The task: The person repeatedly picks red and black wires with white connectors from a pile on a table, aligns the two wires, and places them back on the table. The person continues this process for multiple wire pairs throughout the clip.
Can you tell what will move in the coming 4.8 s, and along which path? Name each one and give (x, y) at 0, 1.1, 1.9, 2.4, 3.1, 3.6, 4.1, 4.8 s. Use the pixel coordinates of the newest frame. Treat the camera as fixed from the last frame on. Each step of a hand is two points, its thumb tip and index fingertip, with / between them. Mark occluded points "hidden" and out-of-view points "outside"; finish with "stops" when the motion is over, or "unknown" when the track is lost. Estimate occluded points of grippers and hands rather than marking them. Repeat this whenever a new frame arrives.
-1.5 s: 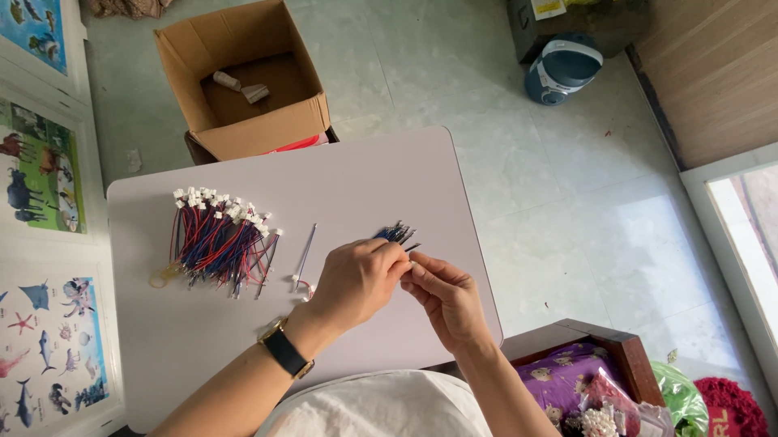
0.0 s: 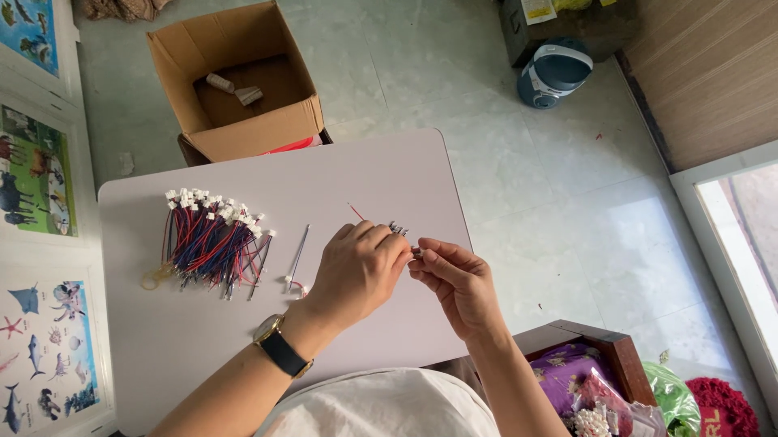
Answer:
blue wire: (298, 254) (305, 240) (376, 267) (371, 255) (363, 234) (356, 250) (352, 273) (352, 269)
red wire with white connector: hidden (327, 318) (390, 272) (403, 259) (361, 286) (350, 307) (390, 264) (395, 262)
left hand: (404, 248)/(398, 258) (311, 241)/(302, 239) (383, 265)/(379, 273) (388, 250)/(380, 272) (353, 184)/(358, 188) (369, 211)/(375, 204) (378, 260)/(372, 269) (389, 258)/(384, 267)
right hand: (431, 255)/(426, 244) (343, 327)/(344, 324) (404, 271)/(396, 272) (419, 255)/(406, 257) (375, 271)/(369, 277) (372, 279)/(373, 283) (407, 258)/(394, 254) (412, 259)/(395, 255)

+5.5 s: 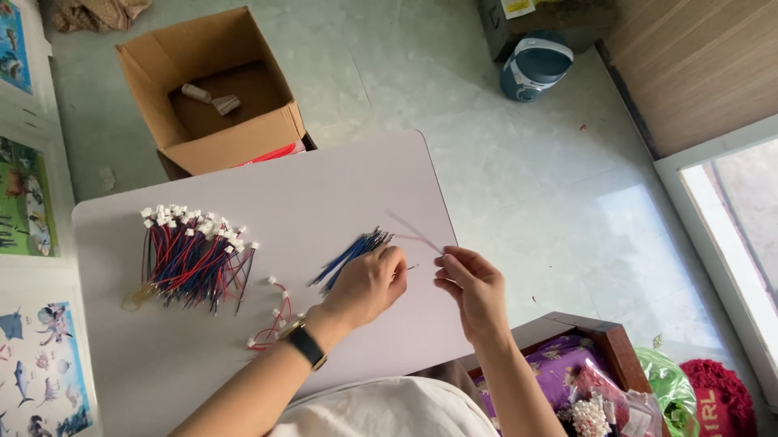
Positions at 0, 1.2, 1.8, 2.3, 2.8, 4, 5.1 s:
red wire with white connector: (416, 239) (395, 255) hidden hidden hidden hidden hidden
black wire: (410, 267) (385, 255) hidden hidden hidden hidden hidden
red wire with white connector: hidden hidden hidden (320, 344) (379, 275) (402, 255) (393, 261)
blue wire: hidden hidden hidden hidden (372, 261) (389, 254) (367, 265)
left hand: (401, 272)/(396, 275) (382, 255)/(380, 271) (277, 247)/(280, 245) (346, 245)/(341, 247) (356, 259)/(368, 261) (380, 259)/(375, 269) (383, 261)/(380, 267)
right hand: (447, 258)/(447, 250) (408, 255)/(399, 248) (323, 335)/(324, 333) (339, 345)/(334, 339) (404, 266)/(396, 265) (424, 249)/(410, 242) (411, 257)/(398, 256)

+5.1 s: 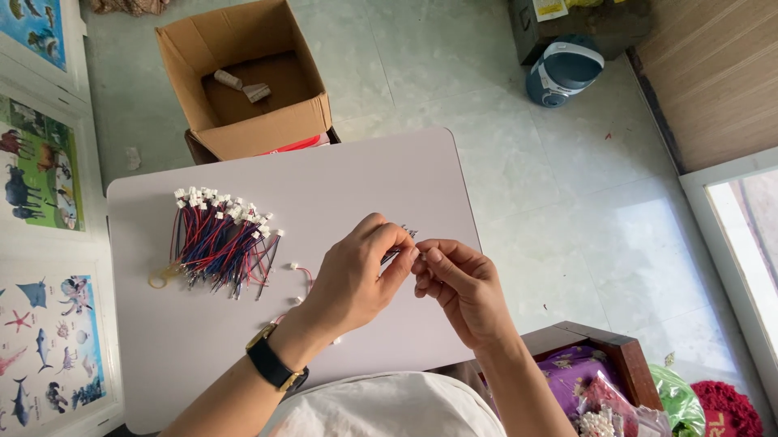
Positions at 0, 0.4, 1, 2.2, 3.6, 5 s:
red wire with white connector: (417, 252) (448, 245) (450, 224) (437, 249) hidden hidden
blue wire: (391, 255) (448, 244) (450, 223) hidden hidden hidden
black wire: hidden hidden (403, 248) (428, 246) hidden hidden
red wire with white connector: hidden hidden hidden hidden (343, 311) (377, 216)
left hand: (409, 252)/(406, 257) (396, 252)/(394, 252) (399, 252)/(395, 255) (422, 250)/(414, 264) (364, 230)/(358, 233) (394, 255)/(403, 251)
right hand: (435, 250)/(421, 248) (498, 247)/(490, 240) (489, 239)/(485, 235) (455, 246)/(443, 238) (367, 315)/(365, 310) (428, 253)/(421, 245)

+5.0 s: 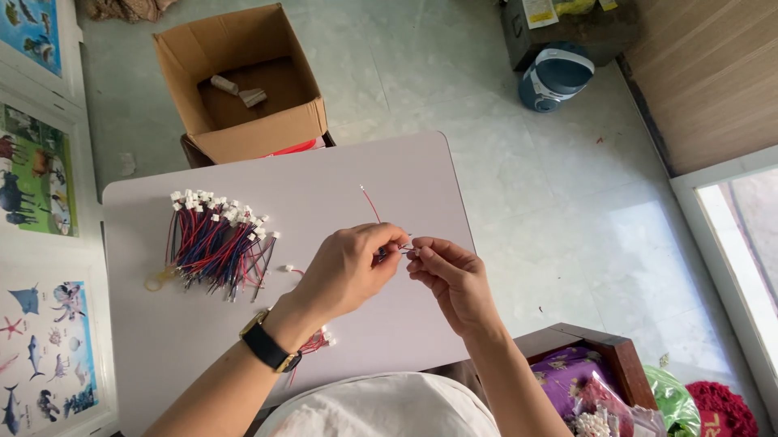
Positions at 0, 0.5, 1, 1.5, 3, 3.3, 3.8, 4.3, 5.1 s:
red wire with white connector: (376, 215) (411, 246) (386, 206) (465, 221) (391, 205) (379, 207) (266, 217) hidden hidden
blue wire: (394, 251) (395, 251) (397, 251) (449, 232) (412, 241) hidden hidden hidden hidden
left hand: (393, 253)/(401, 249) (395, 239)/(412, 238) (401, 250)/(410, 235) (388, 250)/(386, 254) (401, 247)/(417, 228) (409, 246)/(412, 230) (252, 231)/(256, 230) (348, 240)/(347, 240) (394, 251)/(385, 261)
right hand: (425, 251)/(418, 243) (426, 245)/(419, 239) (424, 249)/(415, 244) (496, 251)/(491, 245) (434, 242)/(426, 236) (428, 246)/(421, 238) (342, 292)/(336, 277) (331, 303)/(328, 297) (423, 248)/(408, 249)

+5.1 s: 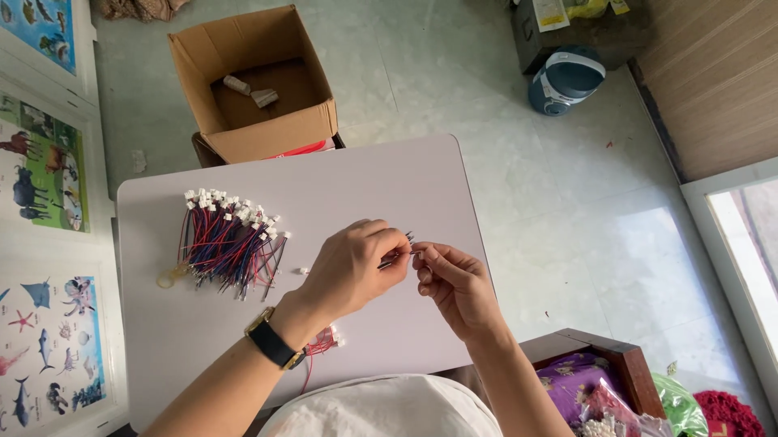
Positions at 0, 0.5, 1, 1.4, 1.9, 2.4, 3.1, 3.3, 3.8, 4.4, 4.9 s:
red wire with white connector: (415, 252) (419, 252) (428, 259) (477, 243) (397, 221) (401, 209) (257, 223) (262, 224) hidden hidden hidden
blue wire: (393, 260) (404, 255) (408, 259) (471, 245) (388, 228) hidden hidden hidden hidden hidden hidden
red wire with white connector: (314, 275) (314, 275) (314, 275) (314, 275) (314, 275) (314, 275) (314, 275) (323, 285) (349, 315) (435, 250) (438, 238)
left hand: (404, 250)/(395, 260) (405, 246)/(400, 264) (419, 260)/(412, 272) (403, 249)/(405, 253) (438, 249)/(438, 253) (437, 242)/(435, 250) (249, 221)/(245, 224) (271, 227)/(263, 220) (372, 231)/(370, 235) stops
right hand: (432, 249)/(417, 249) (440, 245)/(424, 246) (440, 260)/(430, 261) (521, 267)/(512, 262) (462, 245)/(452, 244) (467, 240)/(452, 240) (334, 279)/(325, 270) (315, 278)/(308, 273) (373, 300)/(365, 285) (449, 264)/(447, 257) (451, 248)/(450, 243)

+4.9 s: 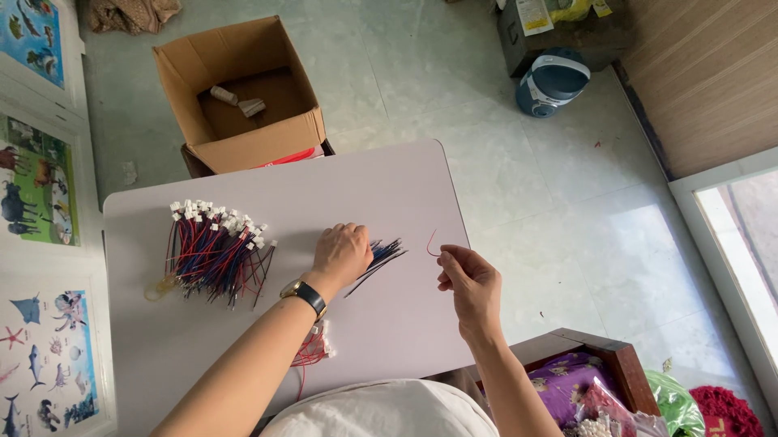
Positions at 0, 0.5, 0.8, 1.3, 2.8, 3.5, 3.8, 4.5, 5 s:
red wire with white connector: (429, 246) (393, 224) (418, 247) (394, 215) (414, 214) (393, 244) (331, 254) hidden hidden
blue wire: hidden (398, 247) (400, 247) hidden (368, 220) hidden hidden hidden hidden
left hand: (364, 244)/(360, 249) (399, 247)/(400, 250) (407, 245)/(398, 255) (411, 244)/(404, 254) (409, 246)/(402, 257) (392, 252)/(384, 267) (317, 267)/(323, 266) (360, 245)/(356, 247) (360, 242)/(355, 245)
right hand: (442, 257)/(441, 251) (430, 252)/(425, 243) (433, 249)/(425, 241) (430, 248)/(421, 242) (436, 248)/(430, 240) (405, 252)/(398, 251) (365, 271)/(360, 259) (321, 338)/(304, 328) (425, 272)/(425, 267)

